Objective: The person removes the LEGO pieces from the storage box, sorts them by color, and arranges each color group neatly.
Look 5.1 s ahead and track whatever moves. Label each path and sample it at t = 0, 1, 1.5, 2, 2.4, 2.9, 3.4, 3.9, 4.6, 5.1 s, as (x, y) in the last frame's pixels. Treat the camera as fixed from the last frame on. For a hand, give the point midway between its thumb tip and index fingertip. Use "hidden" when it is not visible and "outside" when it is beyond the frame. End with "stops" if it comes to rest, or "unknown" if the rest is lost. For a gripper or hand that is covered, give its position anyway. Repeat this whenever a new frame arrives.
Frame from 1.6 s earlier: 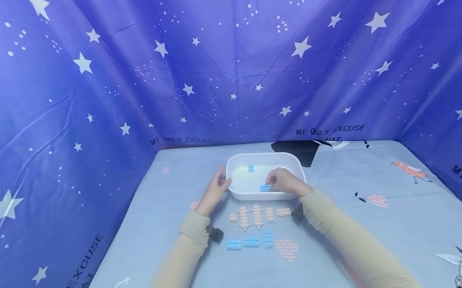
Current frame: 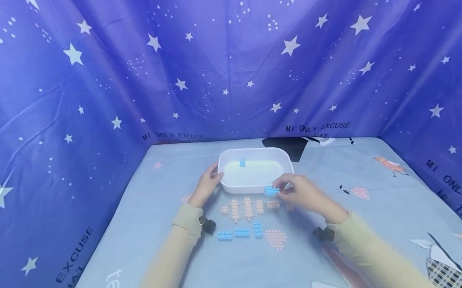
long blue LEGO brick: (272, 191) (273, 226) stops
right hand: (280, 193) (280, 229) (281, 231) (281, 230) (281, 229) (287, 210) (285, 174) (280, 169) (276, 177) (277, 178)

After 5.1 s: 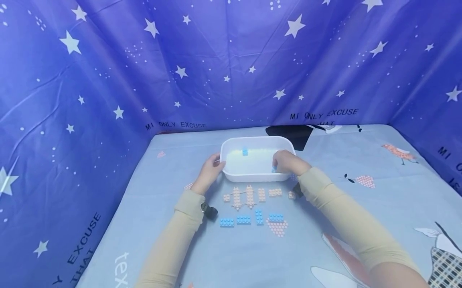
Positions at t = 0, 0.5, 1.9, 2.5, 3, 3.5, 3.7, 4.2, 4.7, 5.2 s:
long blue LEGO brick: (275, 169) (273, 169) (269, 165) (278, 166) (286, 192) (293, 209) (296, 212) (296, 216) (296, 217) (294, 220)
right hand: (280, 168) (278, 170) (274, 165) (284, 169) (291, 195) (297, 213) (300, 216) (302, 219) (298, 220) (297, 219)

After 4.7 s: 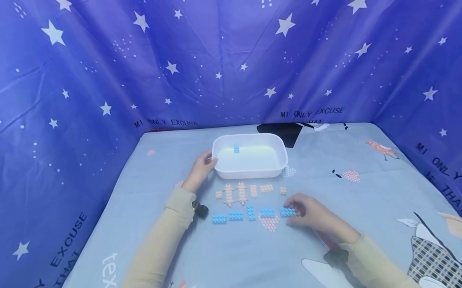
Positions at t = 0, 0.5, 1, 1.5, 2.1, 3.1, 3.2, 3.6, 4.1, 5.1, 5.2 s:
right hand: (289, 215) (288, 214) (286, 205) (273, 172) (256, 145) (240, 143) (239, 145) (238, 148) (239, 151) (236, 156) (236, 155)

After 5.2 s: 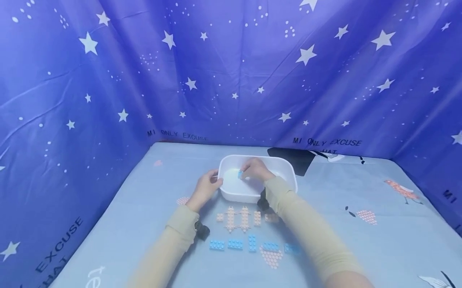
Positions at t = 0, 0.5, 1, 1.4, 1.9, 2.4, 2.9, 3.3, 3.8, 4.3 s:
small square blue LEGO brick: (240, 174) (241, 172) (242, 166) (246, 159) (259, 155) (287, 177) (313, 204) (320, 228) (322, 243) (321, 245)
right hand: (245, 175) (246, 172) (245, 166) (249, 159) (262, 157) (292, 177) (317, 204) (324, 229) (326, 246) (325, 249)

